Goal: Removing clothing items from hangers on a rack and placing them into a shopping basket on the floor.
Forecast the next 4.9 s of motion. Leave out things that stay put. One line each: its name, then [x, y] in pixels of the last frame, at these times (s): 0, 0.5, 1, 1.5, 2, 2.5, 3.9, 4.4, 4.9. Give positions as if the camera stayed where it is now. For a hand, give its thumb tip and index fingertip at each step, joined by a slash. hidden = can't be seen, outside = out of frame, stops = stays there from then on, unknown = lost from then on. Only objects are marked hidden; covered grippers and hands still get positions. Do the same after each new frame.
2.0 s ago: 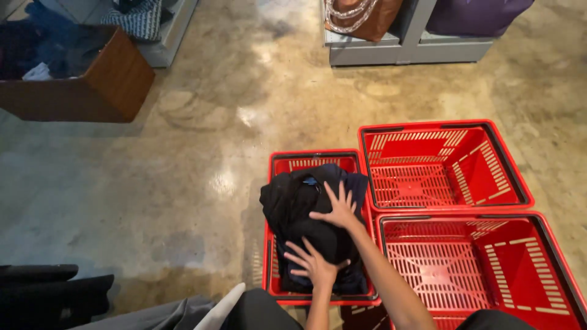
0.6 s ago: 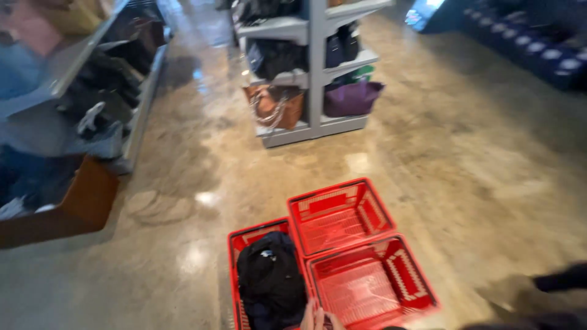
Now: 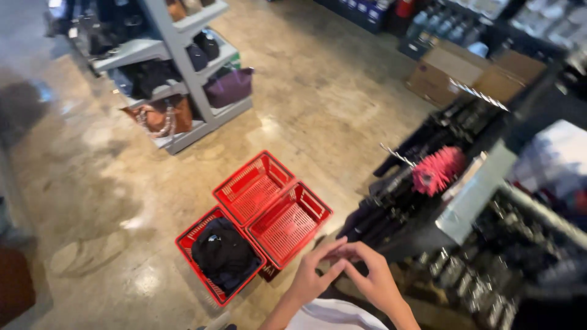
left hand: [342, 262]/[343, 240] [474, 324]/[484, 313] outside outside outside outside outside outside outside
right hand: [338, 266]/[338, 253] [483, 326]/[492, 323] outside outside [574, 252]/[579, 234] outside outside outside outside

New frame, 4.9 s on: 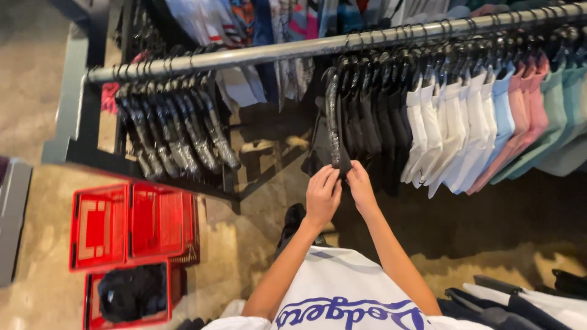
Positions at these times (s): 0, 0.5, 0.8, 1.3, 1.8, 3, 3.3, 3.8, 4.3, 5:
black polo shirt: [327, 156] [325, 208] [298, 251] [193, 313] outside outside outside stops
black plastic hanger: [332, 115] [346, 106] stops
left hand: [338, 181]/[337, 170] [303, 208]/[299, 193] [267, 258]/[253, 246] outside outside outside outside outside outside [244, 252]/[245, 242]
right hand: [344, 167]/[341, 165] [330, 178]/[323, 182] [274, 249]/[269, 256] outside outside outside outside outside outside [255, 244]/[254, 238]

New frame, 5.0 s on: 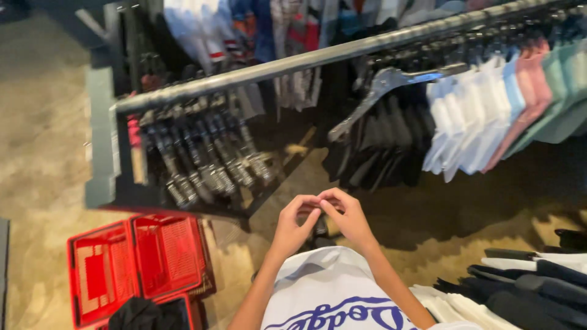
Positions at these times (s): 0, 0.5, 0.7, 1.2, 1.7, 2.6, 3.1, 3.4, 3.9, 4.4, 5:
black plastic hanger: [385, 84] [385, 84] [385, 84] [347, 81] [338, 80] [262, 93] stops
black polo shirt: [347, 151] [347, 151] [347, 151] [347, 151] [347, 151] [347, 151] [341, 100] [347, 108] [337, 119] [340, 120] [353, 121]
left hand: [318, 210]/[318, 201] [376, 139]/[376, 131] [370, 111]/[359, 94] [358, 83]/[341, 67] [348, 86]/[340, 82] [310, 116]/[307, 106] [339, 87]/[335, 86] [344, 95]/[341, 96] [340, 88]/[338, 87] [339, 85]/[338, 88] [368, 77]/[356, 67]
right hand: [322, 205]/[319, 201] [377, 133]/[374, 131] [377, 97]/[381, 80] [353, 99]/[357, 80] [343, 91]/[344, 79] [301, 115]/[299, 110] [341, 98]/[344, 92] [347, 92]/[350, 86] [349, 77]/[351, 80] [352, 76]/[358, 77] [377, 89]/[382, 81]

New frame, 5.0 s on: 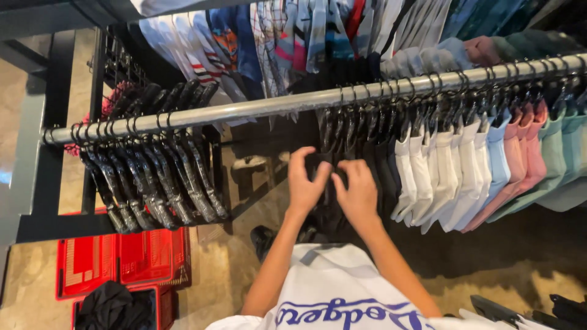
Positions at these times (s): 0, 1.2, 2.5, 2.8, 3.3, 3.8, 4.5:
black polo shirt: [325, 179] [291, 199] [254, 305] outside outside outside outside
black plastic hanger: [327, 128] [304, 157] [337, 151] stops
left hand: [325, 163]/[312, 150] [300, 229]/[302, 220] [234, 285]/[240, 252] outside outside outside outside
right hand: [335, 176]/[340, 169] [314, 202]/[312, 203] [252, 280]/[256, 280] outside outside outside outside

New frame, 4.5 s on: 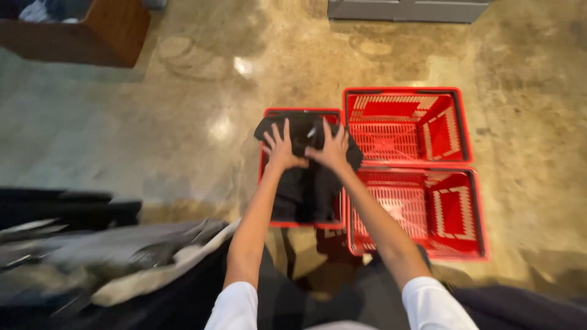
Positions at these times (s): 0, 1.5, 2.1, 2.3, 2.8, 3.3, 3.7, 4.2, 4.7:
left hand: [308, 166]/[285, 120] [304, 139]/[287, 131] [360, 217]/[362, 212] outside unknown
right hand: [308, 149]/[325, 118] [305, 150]/[322, 131] [351, 252]/[365, 238] outside unknown

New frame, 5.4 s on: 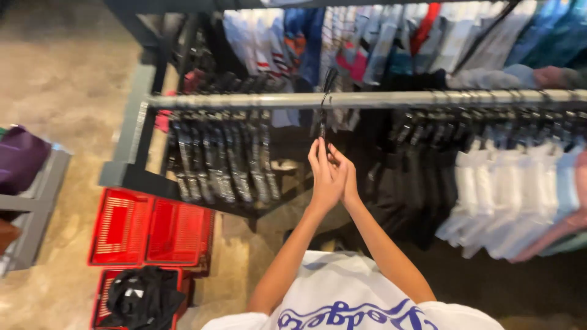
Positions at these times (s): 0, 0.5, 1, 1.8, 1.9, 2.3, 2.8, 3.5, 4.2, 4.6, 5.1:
black plastic hanger: [323, 119] [303, 144] [303, 144] [303, 144] [303, 144] [303, 144] [303, 144] [303, 144] hidden hidden hidden
black polo shirt: [381, 188] [381, 188] [407, 156] [390, 167] [390, 168] [414, 177] [410, 167] [405, 181] [328, 276] outside outside
black plastic hanger: hidden hidden hidden [437, 125] [437, 125] [437, 125] [437, 125] [437, 143] [422, 158] hidden hidden
left hand: [344, 163]/[320, 139] [335, 176]/[329, 160] [386, 155]/[382, 151] [372, 154]/[373, 153] [371, 154]/[370, 154] [421, 166]/[418, 141] [424, 191]/[416, 166] [416, 216]/[425, 202] [300, 251]/[303, 242] outside/[188, 317] outside
right hand: [326, 162]/[329, 145] [328, 154]/[333, 137] [381, 181]/[385, 173] [396, 160]/[397, 158] [414, 159]/[421, 154] [413, 181]/[417, 181] [391, 231]/[390, 228] [411, 183]/[409, 186] [317, 263]/[318, 255] outside outside

